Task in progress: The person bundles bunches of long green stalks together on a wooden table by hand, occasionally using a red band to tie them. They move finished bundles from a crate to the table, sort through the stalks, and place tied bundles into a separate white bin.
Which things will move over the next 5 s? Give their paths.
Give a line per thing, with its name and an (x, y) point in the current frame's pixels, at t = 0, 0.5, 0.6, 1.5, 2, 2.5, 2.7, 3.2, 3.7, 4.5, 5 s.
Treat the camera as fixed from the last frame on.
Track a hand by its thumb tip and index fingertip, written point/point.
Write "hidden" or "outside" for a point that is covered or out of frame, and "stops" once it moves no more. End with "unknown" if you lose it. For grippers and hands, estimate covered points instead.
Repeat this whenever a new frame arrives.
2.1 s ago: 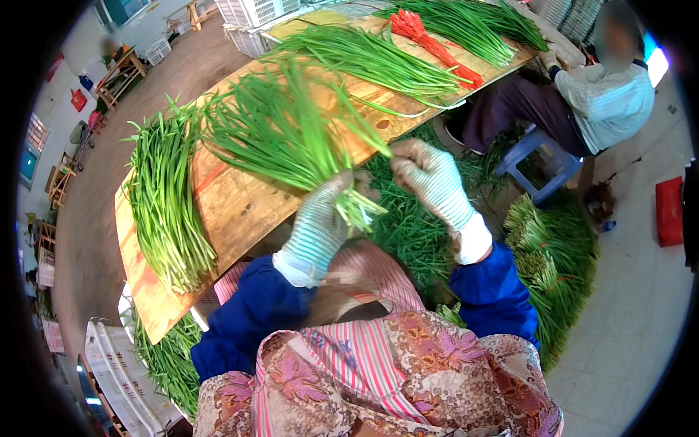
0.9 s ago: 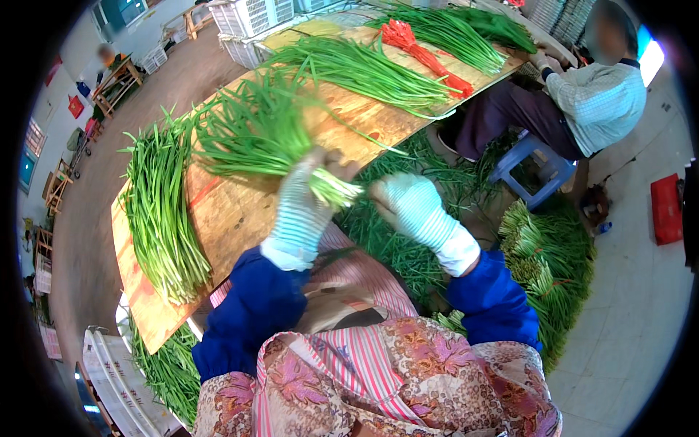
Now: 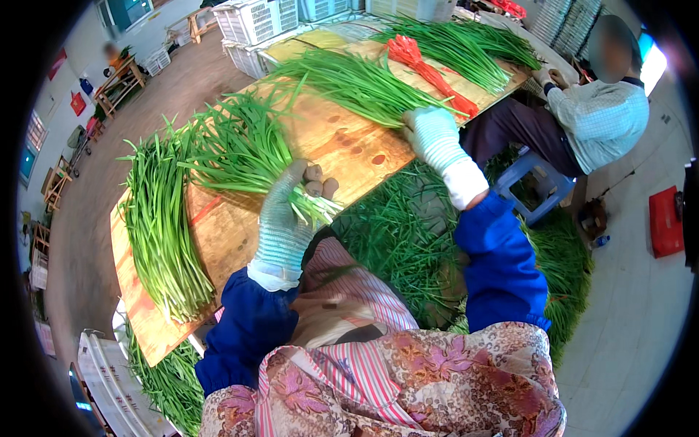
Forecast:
thick bunch of green stalks: (249, 155) (268, 161) (280, 161) (291, 176) (302, 174) (296, 173) (282, 169) (272, 167) (282, 173) (310, 174) (312, 175)
left hand: (298, 168)/(305, 173) (328, 186)/(336, 189) (333, 187)/(341, 185) (349, 214)/(354, 202) (359, 216)/(367, 204) (361, 213)/(368, 204) (333, 201)/(340, 192) (324, 199)/(330, 192) (341, 206)/(346, 203) (367, 217)/(371, 209) (366, 215)/(373, 208)
right hand: (401, 132)/(404, 124) (399, 161)/(401, 153) (378, 202)/(375, 185) (408, 181)/(398, 186) (379, 219)/(377, 213) (386, 219)/(388, 219) (415, 220)/(417, 219) (404, 136)/(406, 138) (392, 184)/(397, 167) (382, 214)/(384, 207) (385, 208)/(384, 203)

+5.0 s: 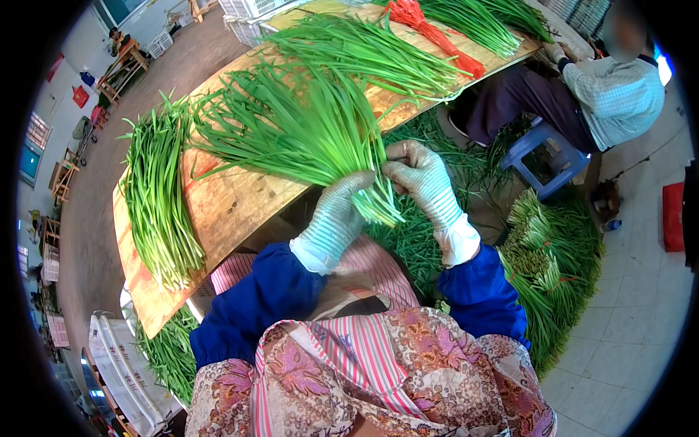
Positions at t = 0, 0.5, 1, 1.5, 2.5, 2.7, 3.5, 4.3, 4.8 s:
thick bunch of green stalks: (309, 133) (302, 133) (304, 130) (278, 119) (300, 140) (295, 139) (304, 143) (226, 131) (251, 71)
left hand: (366, 175)/(374, 168) (364, 178)/(370, 174) (362, 172)/(369, 165) (328, 146)/(335, 140) (370, 181)/(375, 175) (363, 172)/(374, 167) (383, 218)/(387, 206) (312, 239)/(313, 206) (299, 139)/(309, 110)
right hand: (386, 168)/(386, 163) (375, 178)/(377, 176) (377, 180)/(377, 176) (469, 98)/(467, 82) (399, 166)/(394, 163) (449, 174)/(444, 173) (378, 192)/(359, 184) (211, 163)/(206, 149) (209, 74)/(207, 63)

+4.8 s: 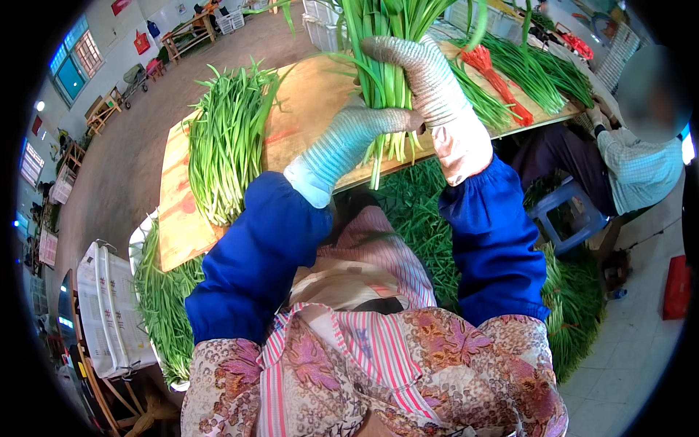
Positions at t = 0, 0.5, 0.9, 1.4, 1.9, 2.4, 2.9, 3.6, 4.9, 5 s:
thick bunch of green stalks: (391, 60) (372, 119) (368, 112) (368, 116) (376, 124) (356, 130) (362, 43) (258, 81) (230, 149) (230, 150)
left hand: (408, 121)/(412, 106) (403, 160)/(413, 164) (403, 149)/(414, 153) (401, 146)/(412, 148) (402, 179)/(413, 183) (384, 243)/(385, 227) (372, 113)/(370, 92) (206, 38)/(234, 38) (204, 97)/(188, 79) (211, 101)/(197, 81)
right hand: (372, 47)/(360, 40) (418, 111)/(426, 97) (417, 213)/(411, 199) (419, 209)/(417, 197) (425, 171)/(412, 166) (359, 144)/(334, 146) (342, 51)/(333, 38) (239, 29)/(225, 45) (230, 133)/(228, 120) (232, 130)/(230, 118)

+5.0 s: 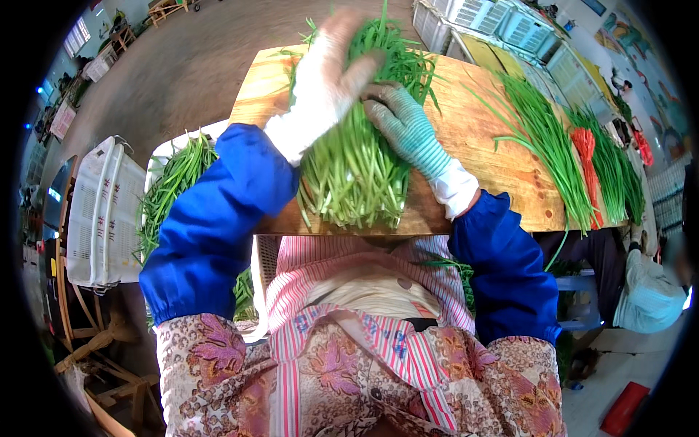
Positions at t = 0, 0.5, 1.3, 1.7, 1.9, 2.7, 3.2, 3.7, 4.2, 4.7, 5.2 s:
loose pile of green stalks: (546, 142) (546, 142) (546, 142) (546, 142) (546, 142) (546, 142) (546, 142) (546, 142) (554, 152) (584, 192) (584, 192)
left hand: (370, 56)/(365, 21) (387, 104)/(394, 84) (392, 117)/(399, 104) (391, 119)/(397, 103) (393, 122)/(401, 97) (392, 137)/(395, 129) (383, 136)/(389, 128) (374, 132)/(391, 119) (410, 174)/(438, 146) (502, 252)/(509, 238) (534, 219)/(533, 212)
right hand: (374, 102)/(373, 86) (409, 183)/(400, 166) (514, 121)/(515, 104) (494, 159)/(509, 137) (445, 166)/(449, 147) (429, 161)/(420, 140) (555, 205)/(562, 200) (506, 275)/(505, 263) (551, 192)/(557, 184) (581, 202)/(580, 196) (579, 215)/(583, 207)

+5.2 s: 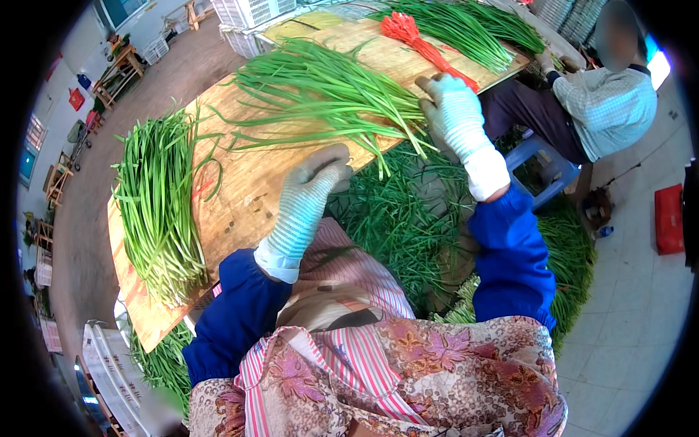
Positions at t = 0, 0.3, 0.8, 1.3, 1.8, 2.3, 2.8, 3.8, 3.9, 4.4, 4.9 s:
small bunch of green stalks: hidden (318, 130) (307, 151) (315, 152) (318, 145) (321, 145) (318, 149) (296, 154) (294, 154) (293, 141) (304, 146)
left hand: (337, 166)/(342, 155) (336, 172)/(344, 163) (365, 170)/(379, 174) (381, 200)/(391, 194) (367, 178)/(377, 174) (367, 180)/(379, 179) (358, 180)/(373, 173) (337, 183)/(342, 184) (340, 182)/(348, 182) (339, 173)/(343, 165) (348, 174)/(357, 168)
right hand: (421, 103)/(422, 91) (379, 165)/(389, 155) (374, 185)/(376, 175) (380, 190)/(391, 185) (406, 172)/(418, 165) (416, 187)/(417, 177) (392, 209)/(390, 207) (398, 181)/(401, 173) (377, 190)/(377, 181) (414, 137)/(423, 129) (394, 206)/(393, 189)

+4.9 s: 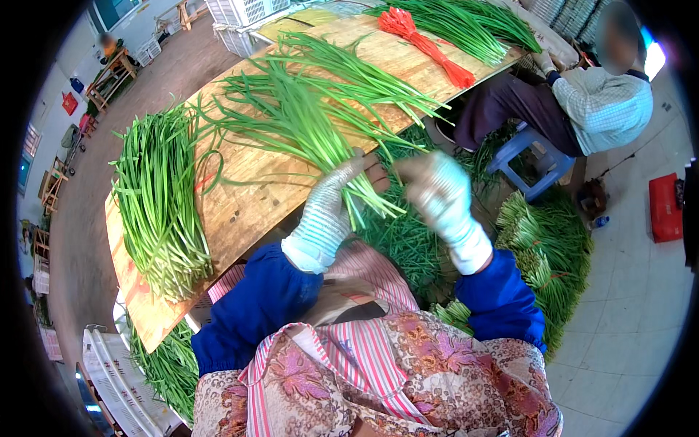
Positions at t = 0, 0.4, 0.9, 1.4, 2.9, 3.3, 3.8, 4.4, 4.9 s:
small bunch of green stalks: (311, 133) (296, 134) (284, 131) (254, 147) (265, 133) (284, 141) (275, 142) (263, 130) (286, 135)
left hand: (355, 160)/(363, 155) (349, 176)/(356, 169) (358, 160)/(372, 156) (299, 166)/(310, 166) (315, 157)/(323, 151) (339, 172)/(352, 171) (332, 161)/(345, 153) (307, 143)/(313, 147) (341, 165)/(350, 159)
right hand: (403, 189)/(402, 172) (398, 140)/(397, 126) (381, 160)/(377, 153) (421, 224)/(414, 213) (425, 96)/(428, 87) (383, 205)/(377, 185) (417, 198)/(422, 194) (410, 202)/(405, 188) (386, 208)/(385, 223)

